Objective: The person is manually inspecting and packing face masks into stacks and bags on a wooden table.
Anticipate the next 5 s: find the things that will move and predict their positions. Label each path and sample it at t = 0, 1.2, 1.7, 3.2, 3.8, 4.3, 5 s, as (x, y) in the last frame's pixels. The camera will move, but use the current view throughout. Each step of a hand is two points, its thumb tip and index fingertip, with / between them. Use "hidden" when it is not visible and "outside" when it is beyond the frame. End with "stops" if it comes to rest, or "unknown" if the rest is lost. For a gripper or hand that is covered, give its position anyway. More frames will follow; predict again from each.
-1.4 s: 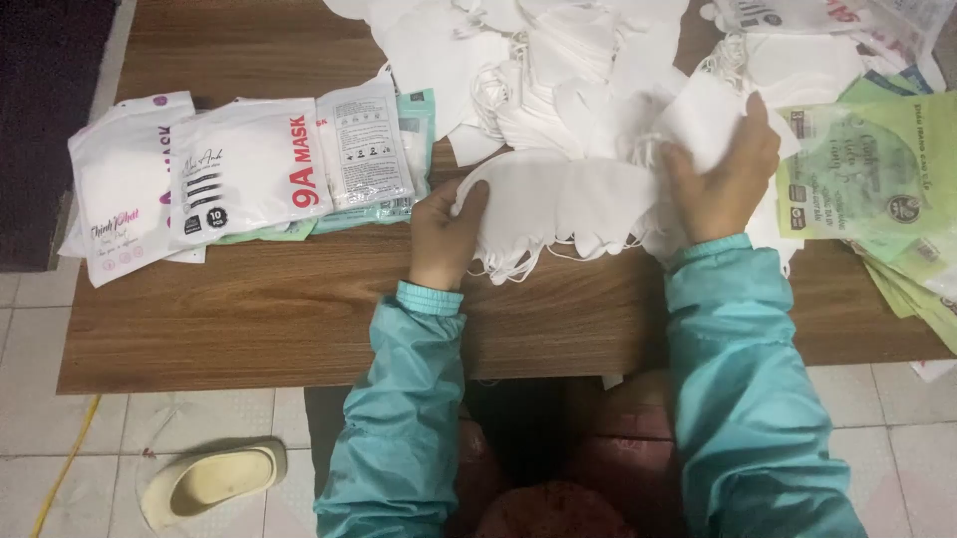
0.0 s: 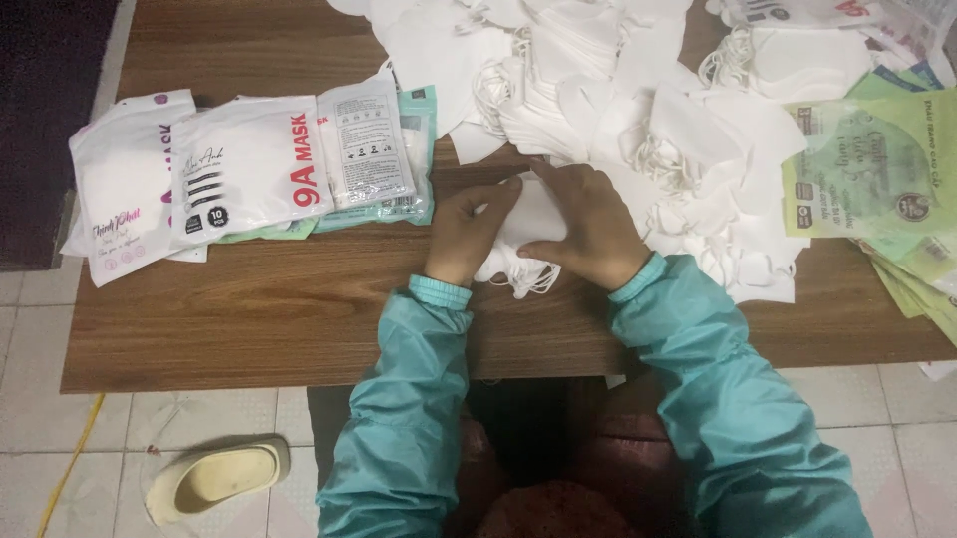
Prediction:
stack of white face masks: (523, 232) (531, 225) (518, 228) (486, 188) (478, 181) (475, 180) (512, 210)
left hand: (525, 183)/(522, 189) (505, 193)/(502, 190) (492, 178)/(492, 171) (421, 162)/(433, 155) (413, 161)/(428, 159) (408, 160)/(422, 156) (450, 170)/(464, 171)
right hand: (519, 254)/(534, 166) (631, 170)/(635, 160) (623, 162)/(625, 154) (548, 198)/(554, 180) (523, 229)/(534, 175) (538, 211)/(536, 214) (556, 180)/(552, 176)

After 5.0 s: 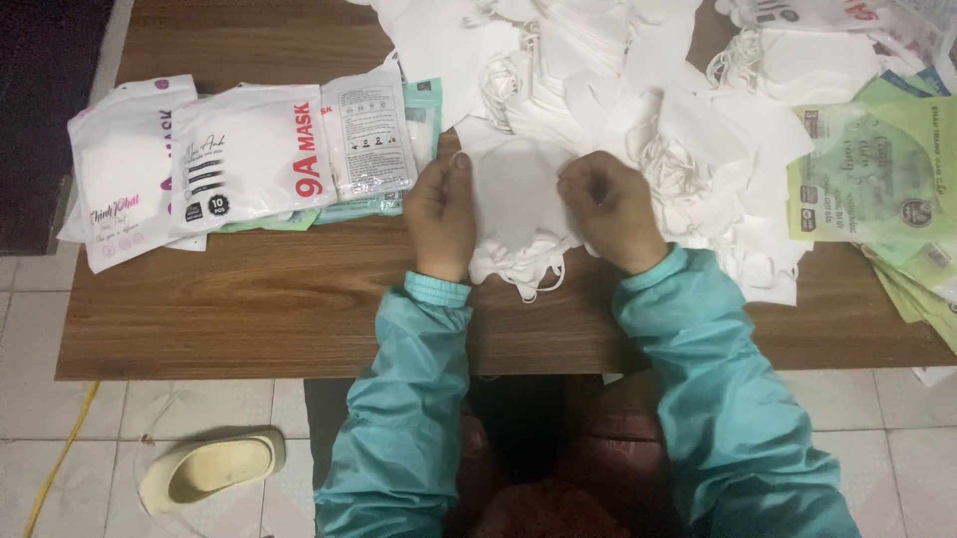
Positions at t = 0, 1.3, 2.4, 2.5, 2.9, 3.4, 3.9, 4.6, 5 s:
stack of white face masks: (517, 206) (525, 239) (519, 245) (519, 245) (524, 239) (527, 242) (482, 175) (486, 181) (477, 175)
left hand: (456, 164)/(470, 165) (509, 184)/(525, 189) (503, 188)/(515, 198) (496, 187)/(510, 198) (507, 190)/(514, 190) (534, 202)/(532, 190) (421, 163)/(420, 145) (429, 166)/(426, 146) (417, 163)/(413, 144)
right hand: (563, 177)/(559, 173) (534, 212)/(540, 200) (528, 220)/(534, 209) (531, 220)/(535, 207) (537, 213)/(543, 201) (536, 208)/(543, 198) (525, 212)/(528, 190) (515, 229)/(520, 215) (528, 224)/(534, 226)

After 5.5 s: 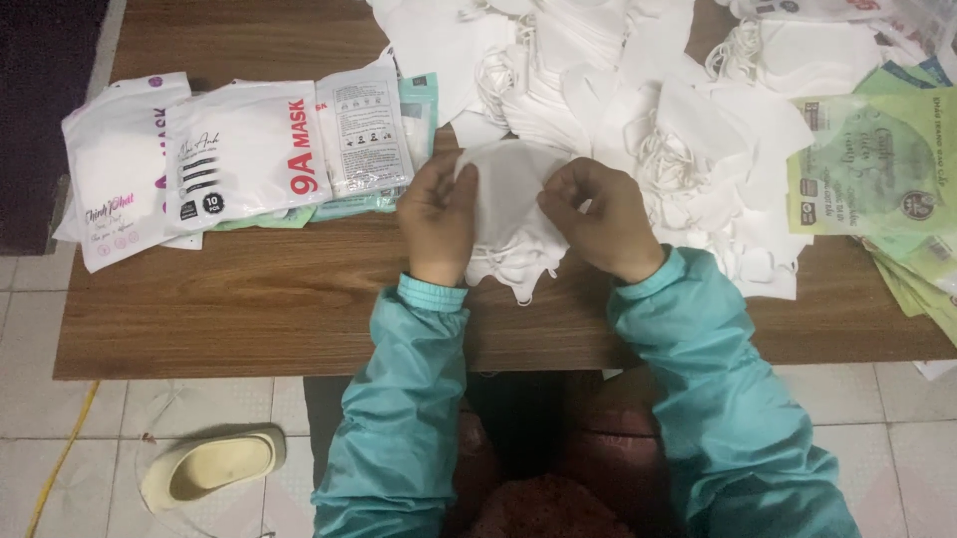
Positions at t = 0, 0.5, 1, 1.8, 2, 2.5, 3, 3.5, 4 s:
stack of white face masks: (511, 197) (514, 209) (439, 155) (435, 155) (451, 158) (488, 193) (515, 203) (519, 205) (489, 196)
small bunch of white face masks: (514, 260) (514, 260) (504, 245) (534, 214) (602, 175) (573, 194) hidden hidden hidden
left hand: (467, 166)/(468, 152) (487, 171)/(490, 160) (407, 159)/(395, 135) (397, 157)/(385, 137) (413, 156)/(400, 135) (466, 165)/(462, 149) (488, 176)/(488, 158) (502, 184)/(490, 148) (464, 182)/(477, 167)
right hand: (545, 195)/(543, 193) (539, 201)/(543, 201) (531, 216)/(531, 195) (551, 206)/(558, 185) (626, 159)/(642, 136) (573, 187)/(585, 156) (524, 198)/(549, 177) (530, 196)/(557, 169) (605, 185)/(638, 139)

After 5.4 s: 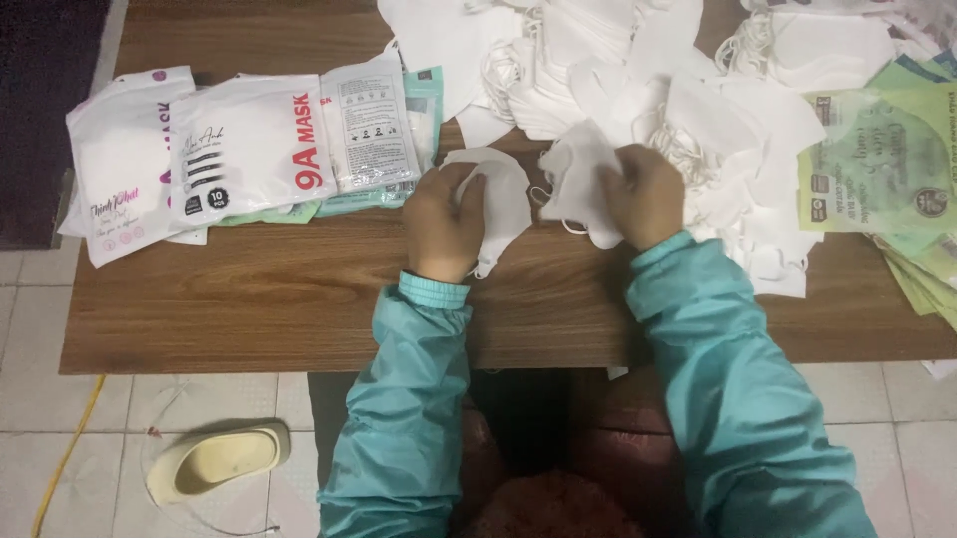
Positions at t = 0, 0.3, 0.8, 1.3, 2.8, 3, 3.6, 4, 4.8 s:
stack of white face masks: (493, 203) (491, 200) (534, 227) (532, 217) (541, 235) (542, 235) (533, 221) stops
white folded face mask: (586, 182) (572, 200) (542, 224) hidden hidden hidden hidden hidden hidden
left hand: (477, 172)/(476, 163) (476, 175)/(476, 165) (524, 187)/(518, 185) (505, 180)/(504, 180) (525, 187)/(518, 184) (538, 192)/(524, 189) (513, 185)/(509, 181) (510, 185)/(507, 181) (504, 181)/(502, 174)
right hand: (605, 169)/(616, 155) (599, 182)/(590, 171) (550, 195)/(552, 181) (661, 162)/(663, 150) (562, 199)/(555, 191) (557, 194)/(554, 188) (670, 171)/(669, 162) (689, 175)/(690, 152) (644, 187)/(669, 156)

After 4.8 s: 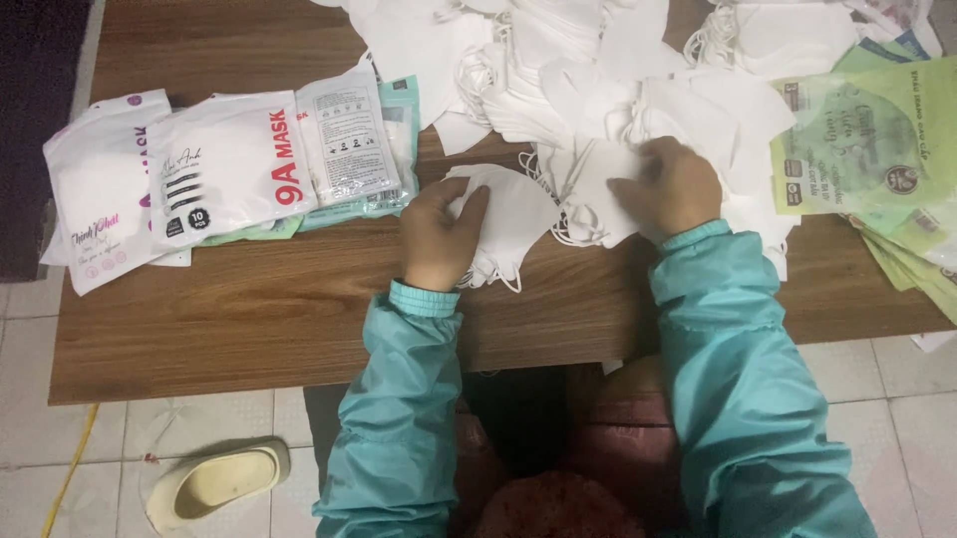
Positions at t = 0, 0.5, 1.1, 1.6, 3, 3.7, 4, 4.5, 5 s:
stack of white face masks: (505, 221) (504, 224) (499, 217) (512, 233) (525, 227) (521, 224) (522, 223) (530, 227) (521, 229)
white folded face mask: (610, 191) (610, 193) (606, 171) (548, 220) hidden hidden hidden hidden hidden
white folded face mask: hidden hidden hidden hidden hidden (623, 167) (630, 187) (619, 190) (594, 184)
left hand: (478, 187)/(477, 180) (482, 189)/(477, 183) (472, 188)/(469, 182) (491, 185)/(491, 185) (495, 186)/(496, 182) (475, 194)/(495, 182) (487, 196)/(494, 180) (505, 207)/(516, 196) (509, 195)/(513, 189)
right hand: (620, 185)/(642, 153) (616, 193)/(638, 159) (657, 125)/(647, 117) (577, 170)/(569, 160) (590, 152)/(584, 145) (623, 191)/(629, 173) (667, 149)/(691, 120) (663, 165)/(660, 149) (650, 156)/(643, 148)

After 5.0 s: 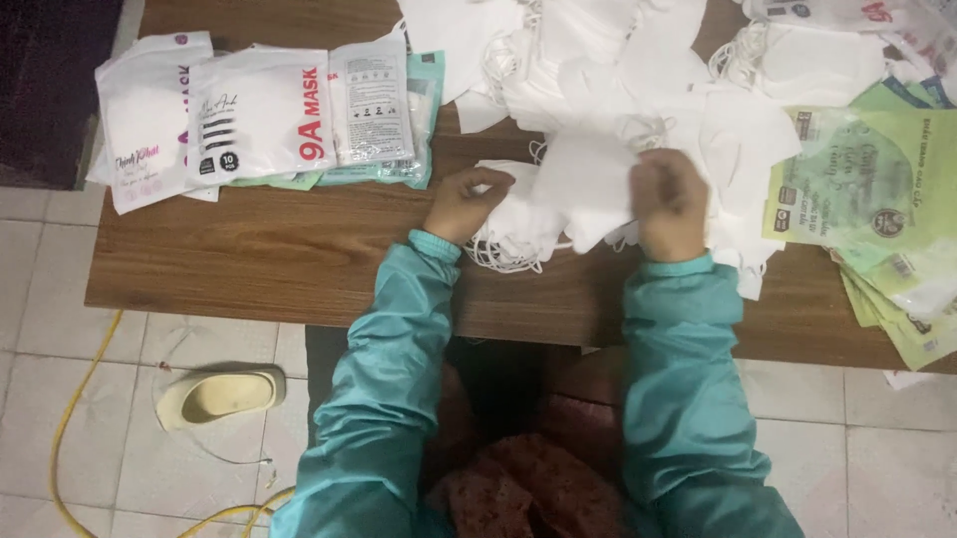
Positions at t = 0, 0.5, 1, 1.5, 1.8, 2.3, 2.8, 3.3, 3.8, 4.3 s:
stack of white face masks: (514, 215) (525, 214) (518, 205) (524, 206) (525, 208) (483, 174) (498, 195) (517, 219) (438, 150) (434, 152)
white folded face mask: hidden (612, 188) (624, 193) (544, 201) (531, 205) hidden hidden hidden hidden hidden
white folded face mask: hidden hidden hidden hidden hidden (609, 194) (580, 212) (529, 220) hidden hidden
left hand: (508, 183)/(513, 177) (506, 185)/(499, 179) (490, 165)/(491, 161) (494, 163)/(507, 157) (498, 168)/(510, 166) (427, 139)/(441, 130) (479, 161)/(488, 161) (503, 178)/(510, 178) (378, 134)/(388, 126) (377, 135)/(388, 128)
right hand: (637, 168)/(632, 159) (635, 173)/(659, 152) (670, 162)/(670, 157) (581, 171)/(581, 166) (561, 178)/(563, 173) (617, 203)/(659, 167) (610, 181)/(613, 165) (551, 188)/(551, 181) (525, 196)/(546, 162) (577, 182)/(583, 177)

